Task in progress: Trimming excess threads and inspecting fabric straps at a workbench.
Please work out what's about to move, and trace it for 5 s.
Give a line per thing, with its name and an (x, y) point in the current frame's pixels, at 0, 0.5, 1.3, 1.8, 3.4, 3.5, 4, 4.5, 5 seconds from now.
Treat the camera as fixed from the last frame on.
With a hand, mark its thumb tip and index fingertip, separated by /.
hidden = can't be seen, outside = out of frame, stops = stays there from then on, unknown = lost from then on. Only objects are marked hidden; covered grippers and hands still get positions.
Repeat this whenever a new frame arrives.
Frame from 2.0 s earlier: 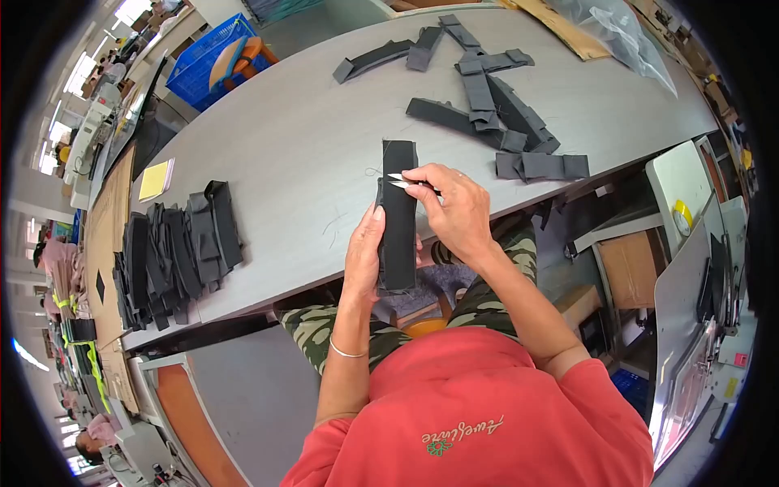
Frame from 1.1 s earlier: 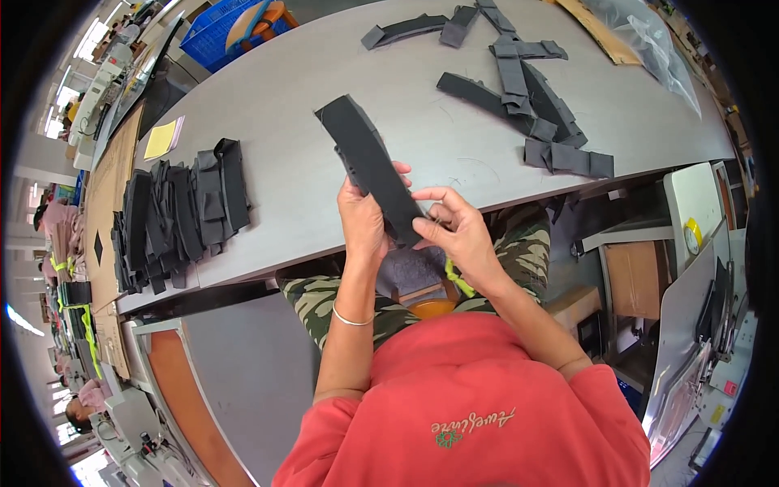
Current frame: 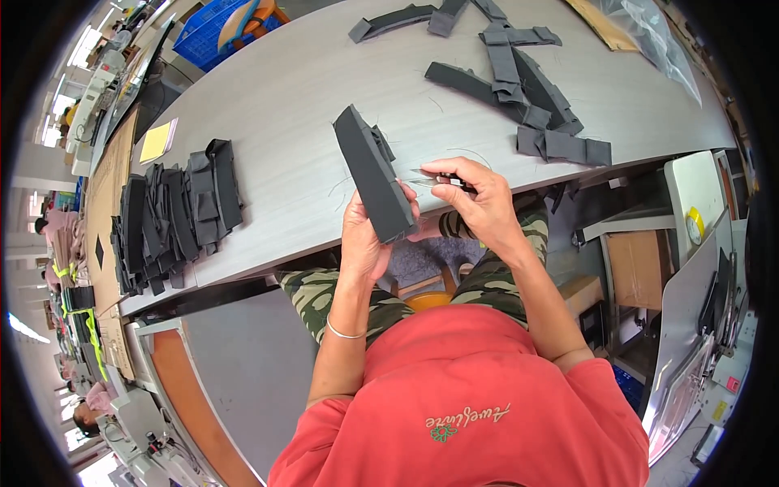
dark gray fabric strap: (375, 174) (370, 174) (359, 175) (381, 173) (400, 173) (400, 173) (403, 184) (400, 172) (403, 181)
thread snips with neon yellow ribbon: (448, 180) (456, 176) (430, 209) (439, 193) (452, 172) (452, 173) (462, 177) (421, 179) (434, 195)
left hand: (398, 195)/(398, 187) (398, 194)/(395, 183) (384, 193)/(378, 186) (406, 207)/(365, 160) (386, 196)/(389, 178) (385, 196)/(390, 178) (385, 205)/(391, 186) (389, 205)/(385, 181) (391, 212)/(390, 185)
right hand: (436, 189)/(429, 167) (447, 181)/(441, 163) (421, 219)/(413, 195) (426, 194)/(420, 185) (443, 180)/(436, 165) (442, 181)/(436, 167) (453, 183)/(449, 171) (425, 183)/(428, 171) (431, 192)/(423, 180)

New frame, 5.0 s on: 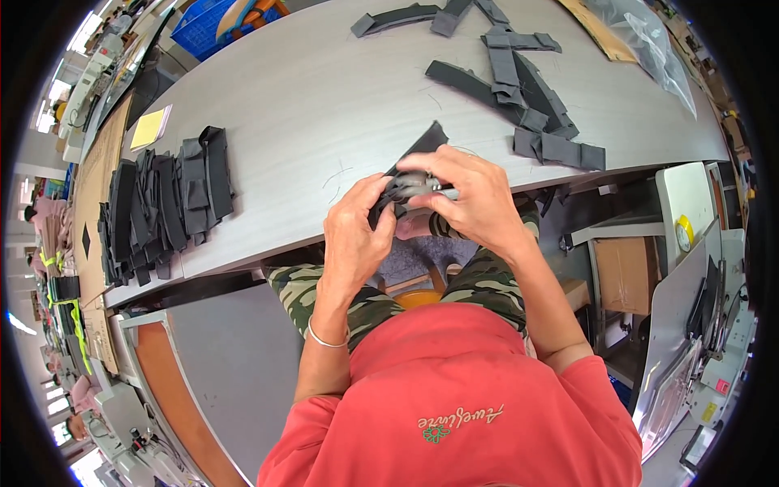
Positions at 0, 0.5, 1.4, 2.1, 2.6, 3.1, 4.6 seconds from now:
dark gray fabric strap: (402, 174) (405, 188) (410, 182) (412, 185) (410, 154) (381, 183) (363, 185)
thread snips with neon yellow ribbon: (432, 190) (432, 178) (455, 185) (479, 166) (453, 215) (432, 240) (447, 203)
left hand: (387, 205)/(388, 179) (409, 204)/(404, 178) (411, 194)/(401, 183) (413, 198)/(405, 181) (402, 193)/(406, 174) (374, 160)/(373, 167) (406, 189)/(389, 172)
right hand: (429, 186)/(422, 174) (410, 181)/(410, 183) (451, 193)/(453, 169) (466, 168)/(474, 150) (453, 207)/(443, 190) (438, 233)/(423, 225) (438, 208)/(434, 200)

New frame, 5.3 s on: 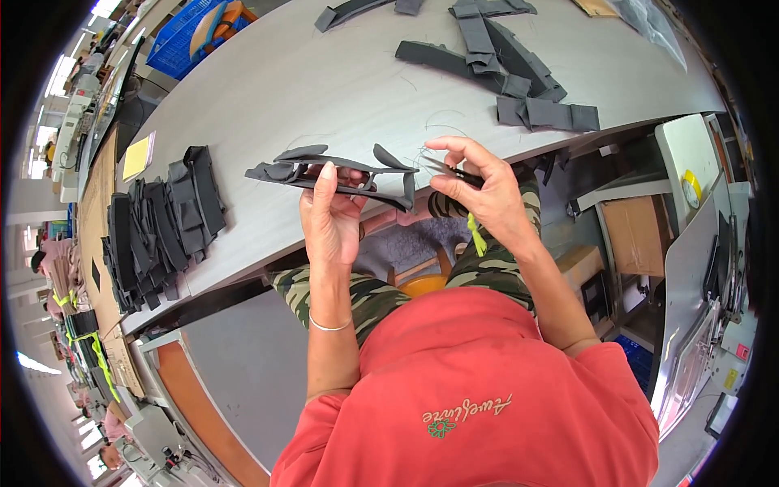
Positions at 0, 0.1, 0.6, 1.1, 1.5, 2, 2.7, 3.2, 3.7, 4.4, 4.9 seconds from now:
dark gray fabric strap: (337, 174) (341, 175) (374, 153) (379, 148) (362, 149) (368, 158) (366, 169) (402, 235) (390, 245) (395, 245) (388, 246)
thread snips with neon yellow ribbon: (454, 172) (449, 174) (451, 156) (438, 166) (468, 160) (440, 181) (436, 187) (440, 165) (427, 163) (412, 179) (433, 170)
left hand: (323, 169)/(337, 166) (328, 170)/(341, 167) (355, 175)/(346, 140) (391, 162)/(375, 142) (370, 165)/(357, 147) (381, 173)/(364, 155) (386, 175)/(372, 159) (375, 161)/(375, 139) (375, 177)/(384, 177) (361, 171)/(399, 187) (349, 172)/(388, 189)
right hand: (434, 181)/(431, 149) (426, 184)/(422, 156) (426, 160)/(429, 170) (416, 168)/(422, 179) (446, 169)/(445, 147) (435, 185)/(429, 174) (425, 206)/(417, 179) (409, 172)/(410, 174) (425, 167)/(414, 150) (418, 179)/(411, 170) (432, 171)/(425, 164)

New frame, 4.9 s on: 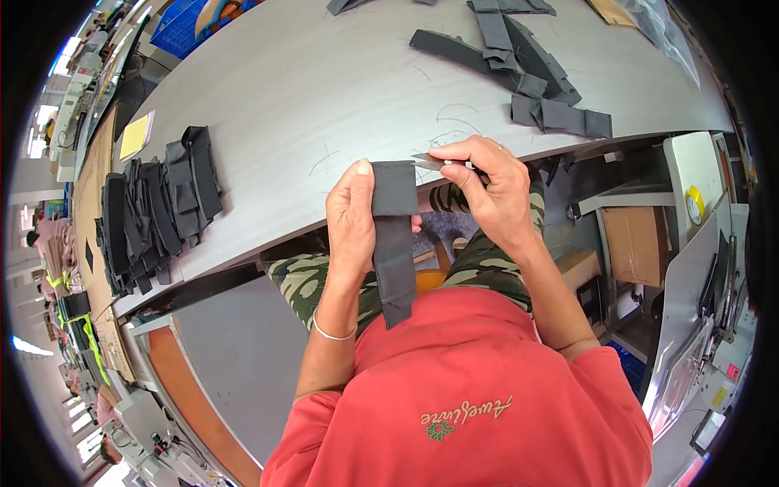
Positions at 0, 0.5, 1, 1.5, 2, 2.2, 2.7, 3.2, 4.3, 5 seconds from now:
dark gray fabric strap: (393, 240) (393, 244) (396, 246) (409, 234) (401, 239) (399, 245) (406, 249) (421, 217) (395, 164) (382, 166)
thread snips with neon yellow ribbon: (446, 164) (440, 170) (436, 164) (431, 146) (420, 197) (438, 190) (440, 189) (477, 147) (461, 170) (443, 207)
left hand: (358, 161)/(396, 181) (355, 159)/(393, 178) (362, 163)/(402, 184) (381, 166)/(404, 157) (361, 167)/(383, 169) (366, 175)/(389, 171) (381, 174)/(398, 153) (417, 221)/(423, 197) (382, 181)/(398, 147) (365, 151)/(373, 148)
right hand: (445, 166)/(438, 158) (444, 173)/(437, 163) (442, 168)/(438, 160) (408, 155)/(410, 150) (427, 203)/(421, 189) (432, 199)/(430, 186) (417, 204)/(414, 184) (451, 152)/(444, 146) (427, 174)/(424, 179) (427, 194)/(426, 187)

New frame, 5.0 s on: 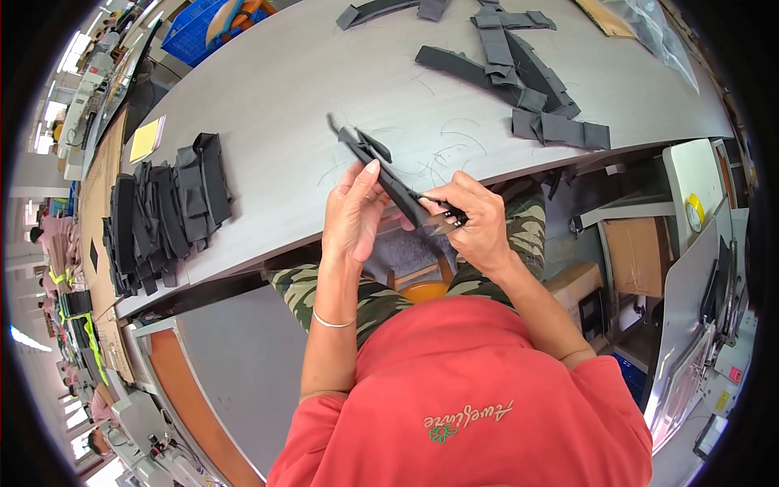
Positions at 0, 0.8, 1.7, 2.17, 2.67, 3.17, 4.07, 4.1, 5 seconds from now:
dark gray fabric strap: (387, 178) (412, 157) (402, 165) (382, 141) (404, 160) (393, 169) (380, 182) stops
thread snips with neon yellow ribbon: (446, 218) (476, 194) (458, 193) (484, 177) (464, 196) (453, 204) (435, 213) (437, 211) (429, 190)
left hand: (372, 163)/(379, 160) (426, 228)/(405, 143) (359, 164)/(377, 170) (407, 196)/(393, 189) (387, 165)/(374, 141) (396, 176)/(373, 149) (377, 169)/(369, 164) (374, 171)/(365, 165) (382, 207)/(336, 175)
right hand: (430, 205)/(429, 198) (447, 181)/(445, 192) (432, 190)/(426, 188) (457, 164)/(441, 156) (436, 195)/(432, 178) (425, 206)/(420, 191) (427, 217)/(421, 198) (428, 217)/(422, 197) (432, 190)/(429, 184)

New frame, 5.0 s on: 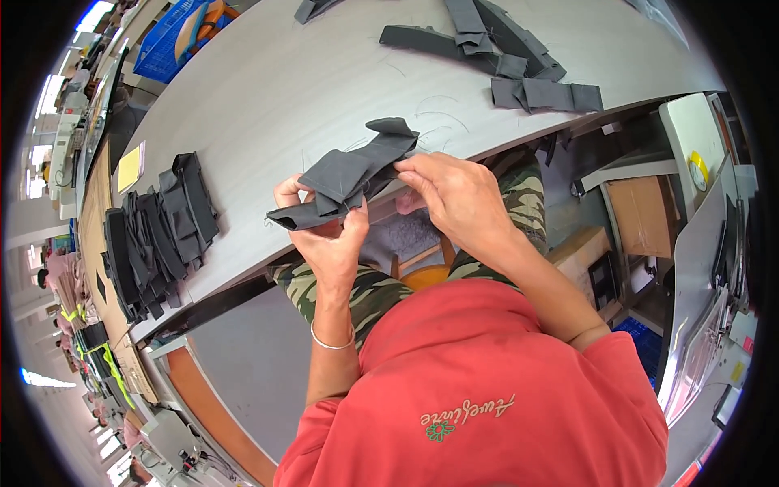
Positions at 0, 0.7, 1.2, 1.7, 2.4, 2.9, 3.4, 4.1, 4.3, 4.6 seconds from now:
dark gray fabric strap: (347, 179) (356, 178) (352, 180) (378, 214) (394, 225) (387, 197) (380, 195) (393, 207) (391, 207) (377, 206)
thread snips with neon yellow ribbon: (408, 178) (401, 179) (410, 181) (426, 160) (392, 144) (412, 223) (420, 223) (391, 192) (397, 188) (415, 186)
left hand: (358, 204)/(306, 179) (370, 205)/(322, 179) (344, 178)/(320, 155) (371, 184)/(345, 149) (391, 198)/(372, 155) (382, 189)/(376, 168) (374, 193)/(358, 159) (393, 205)/(373, 155) (387, 206)/(378, 165) (379, 198)/(367, 184)
right hand: (410, 178)/(407, 171) (404, 176)/(407, 173) (416, 179)/(411, 176) (423, 166)/(414, 148) (403, 152)/(398, 136) (415, 205)/(401, 198) (417, 226)/(400, 209) (404, 192)/(395, 182) (406, 190)/(398, 182) (418, 188)/(406, 177)

